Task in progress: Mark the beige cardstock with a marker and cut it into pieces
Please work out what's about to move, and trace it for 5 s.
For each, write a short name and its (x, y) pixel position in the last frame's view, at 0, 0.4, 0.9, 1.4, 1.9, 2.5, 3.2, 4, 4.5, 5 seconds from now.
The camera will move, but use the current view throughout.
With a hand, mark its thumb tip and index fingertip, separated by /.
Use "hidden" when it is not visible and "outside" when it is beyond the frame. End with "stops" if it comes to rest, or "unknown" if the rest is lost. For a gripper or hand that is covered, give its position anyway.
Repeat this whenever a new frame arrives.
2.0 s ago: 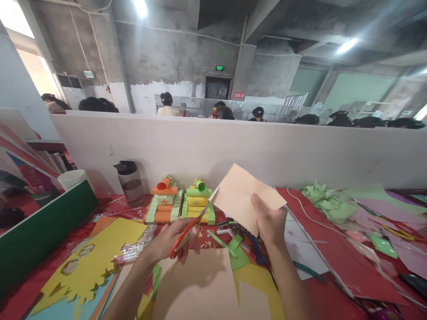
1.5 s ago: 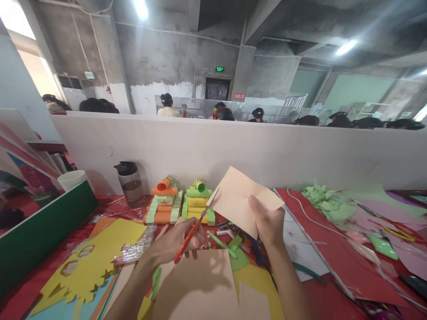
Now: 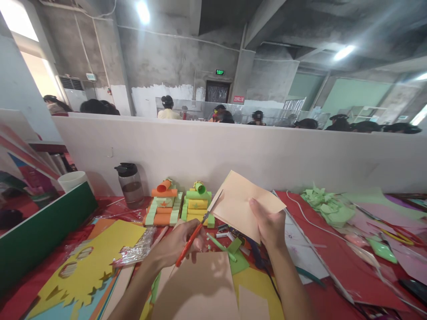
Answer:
square of beige cardstock: (246, 204) (246, 204) (244, 205) (242, 206) (242, 206) (239, 208) (239, 207) (237, 208) (234, 211) (233, 211)
left hand: (206, 244)/(202, 241) (205, 236)/(202, 241) (210, 243)/(202, 240) (209, 234)/(202, 240) (212, 237)/(202, 238) (213, 233)/(207, 236) (214, 232)/(205, 236) (212, 230)/(206, 236) (213, 236)/(202, 233) (211, 229)/(202, 235)
right hand: (250, 199)/(252, 194) (250, 198)/(252, 194) (249, 199)/(250, 196) (246, 201)/(246, 197) (246, 200)/(247, 195) (242, 203)/(242, 197) (243, 202)/(242, 197) (241, 203)/(240, 197) (238, 206)/(236, 199) (236, 206)/(235, 199)

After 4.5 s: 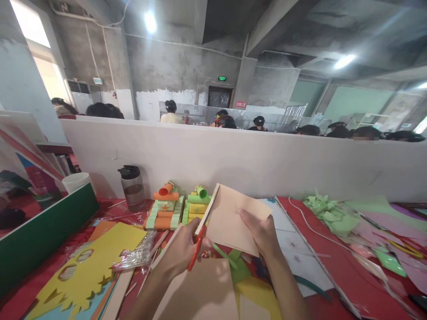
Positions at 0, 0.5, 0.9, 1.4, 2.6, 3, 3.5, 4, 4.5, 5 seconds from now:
left hand: (215, 242)/(204, 238) (213, 234)/(204, 240) (214, 236)/(201, 239) (212, 231)/(200, 238) unknown

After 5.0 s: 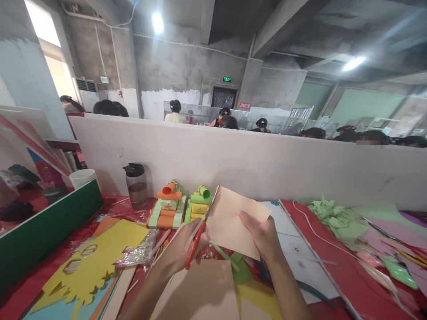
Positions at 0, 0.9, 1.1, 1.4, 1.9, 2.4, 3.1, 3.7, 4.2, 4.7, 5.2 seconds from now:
red-handled scissors: (202, 228) (201, 228) (201, 228) (200, 226) (200, 226) (198, 225) (195, 218) (182, 213) (186, 225) (185, 216) (188, 218)
square of beige cardstock: (237, 220) (234, 223) (234, 222) (232, 224) (232, 224) (230, 226) (234, 214) (212, 227) (214, 251) (217, 230) (224, 215)
left hand: (215, 236)/(206, 242) (213, 227)/(205, 239) (212, 225)/(205, 238) (211, 226)/(202, 237) (214, 229)/(204, 236) (211, 225)/(204, 235) (207, 221)/(202, 229) (197, 222)/(187, 228) (195, 235)/(186, 234) (197, 223)/(191, 225) (200, 225)/(193, 224)
right hand: (238, 211)/(237, 207) (236, 214)/(235, 209) (236, 213)/(235, 209) (234, 216)/(232, 210) (233, 215)/(232, 210) (232, 216)/(230, 211) (238, 208)/(239, 204) (229, 216)/(224, 208) (216, 229)/(217, 229) (222, 217)/(218, 213) (227, 212)/(225, 210)

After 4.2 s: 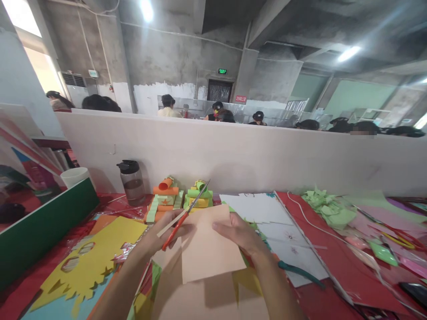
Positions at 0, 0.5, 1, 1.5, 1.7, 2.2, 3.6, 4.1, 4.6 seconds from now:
red-handled scissors: (183, 219) (182, 210) (185, 212) (186, 213) (186, 213) (192, 211) (175, 208) (181, 207) (195, 217)
square of beige cardstock: (211, 243) (214, 223) (221, 208) (224, 203) (236, 197) (243, 194) hidden (220, 196) hidden
left hand: (192, 228)/(183, 227) (194, 216)/(188, 218) (197, 218)/(190, 217) unknown
right hand: (213, 221)/(214, 221) (219, 209)/(215, 206) (223, 205)/(221, 202) (227, 203)/(225, 200) (238, 198)/(239, 196) (245, 198)/(246, 195) unknown

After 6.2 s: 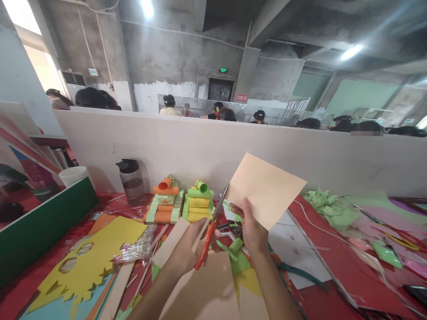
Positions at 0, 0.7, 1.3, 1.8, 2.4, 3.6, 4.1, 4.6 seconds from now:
square of beige cardstock: hidden (260, 189) (259, 190) (253, 191) (254, 190) (248, 191) stops
left hand: (215, 230)/(215, 235) (219, 238)/(215, 236) (220, 237)/(214, 236) (216, 234)/(213, 238) (222, 236)/(214, 235) (217, 230)/(212, 234) (221, 236)/(216, 233) (220, 233)/(214, 232)

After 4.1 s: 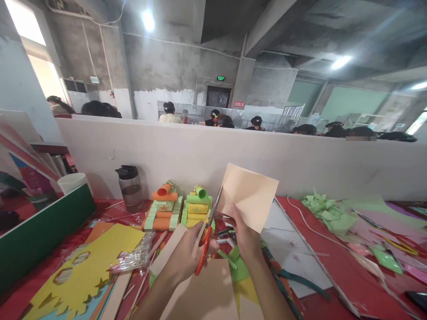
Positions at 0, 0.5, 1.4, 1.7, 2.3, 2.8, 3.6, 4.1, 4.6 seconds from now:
left hand: (220, 243)/(214, 240) (219, 240)/(212, 239) (214, 236)/(212, 241) (217, 238)/(211, 243) (219, 237)/(212, 241) (216, 231)/(215, 233) (219, 239)/(211, 241) (217, 233)/(211, 241) (215, 234)/(213, 242)

